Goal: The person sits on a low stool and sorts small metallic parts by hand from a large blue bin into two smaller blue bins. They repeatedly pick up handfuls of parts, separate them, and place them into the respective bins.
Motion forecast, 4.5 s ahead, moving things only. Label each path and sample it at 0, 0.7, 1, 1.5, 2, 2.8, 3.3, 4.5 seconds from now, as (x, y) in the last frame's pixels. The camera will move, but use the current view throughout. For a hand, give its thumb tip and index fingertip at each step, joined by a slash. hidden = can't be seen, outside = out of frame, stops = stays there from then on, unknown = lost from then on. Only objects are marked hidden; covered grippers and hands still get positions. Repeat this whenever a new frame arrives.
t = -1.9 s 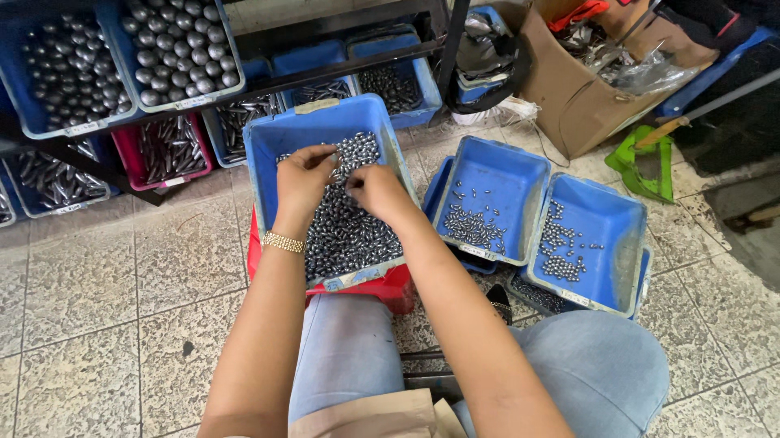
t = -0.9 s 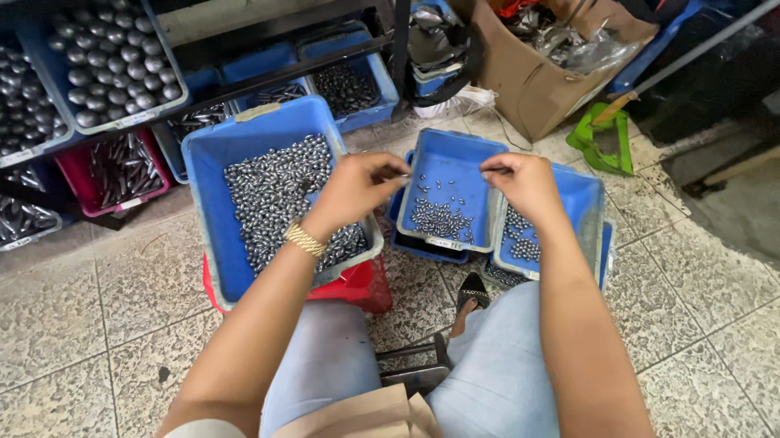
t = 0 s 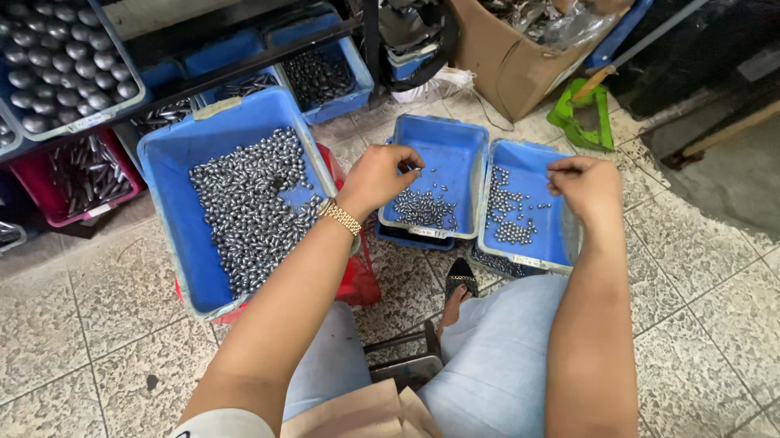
small bunch of oval metal pellets: (408, 165) (380, 147) (294, 145) (259, 134) (278, 129) (299, 136) (250, 125) (377, 192)
small round metal pellet: hidden hidden hidden hidden (285, 227) (405, 163) (404, 159) (523, 181)
left hand: (413, 176)/(419, 168) (394, 156)/(404, 143) (303, 146)/(310, 133) (269, 129)/(271, 119) (289, 131)/(294, 117) (311, 131)/(308, 120) (249, 114)/(247, 110) (382, 203)/(385, 194)
right hand: (549, 177)/(546, 168) (443, 171)/(435, 165) (325, 205)/(313, 202) (288, 227)/(291, 234) (284, 241)/(292, 231) (409, 171)/(399, 159) (410, 169)/(395, 154) (523, 187)/(516, 182)

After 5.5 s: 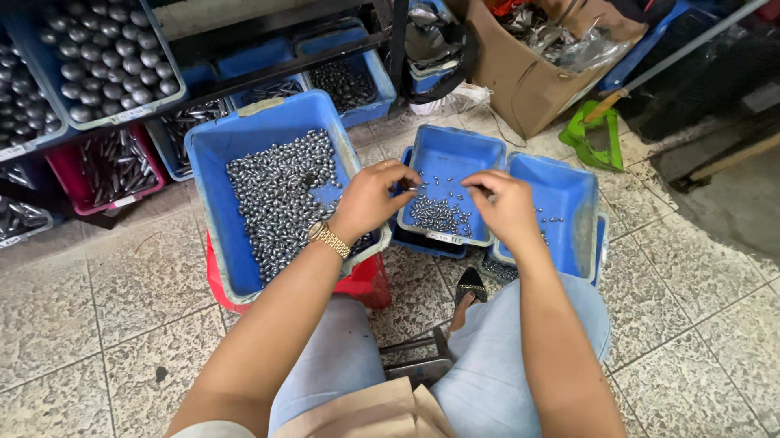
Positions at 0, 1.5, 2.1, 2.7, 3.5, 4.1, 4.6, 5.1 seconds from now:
small bunch of oval metal pellets: (408, 186) (302, 150) (309, 151) (293, 146) (304, 151) (309, 154) (312, 156) hidden
small round metal pellet: hidden hidden hidden hidden (303, 210) (506, 161) hidden hidden
left hand: (413, 195)/(416, 183) (310, 149)/(316, 141) (315, 155)/(320, 143) (299, 146)/(304, 136) (312, 153)/(318, 143) (316, 154)/(325, 146) (321, 157)/(326, 151) (309, 195)/(306, 189)
right hand: (472, 188)/(460, 184) (331, 210)/(329, 215) (323, 225)/(324, 219) (317, 209)/(310, 198) (306, 208)/(306, 211) (499, 166)/(501, 159) (523, 178)/(523, 166) (334, 210)/(318, 212)

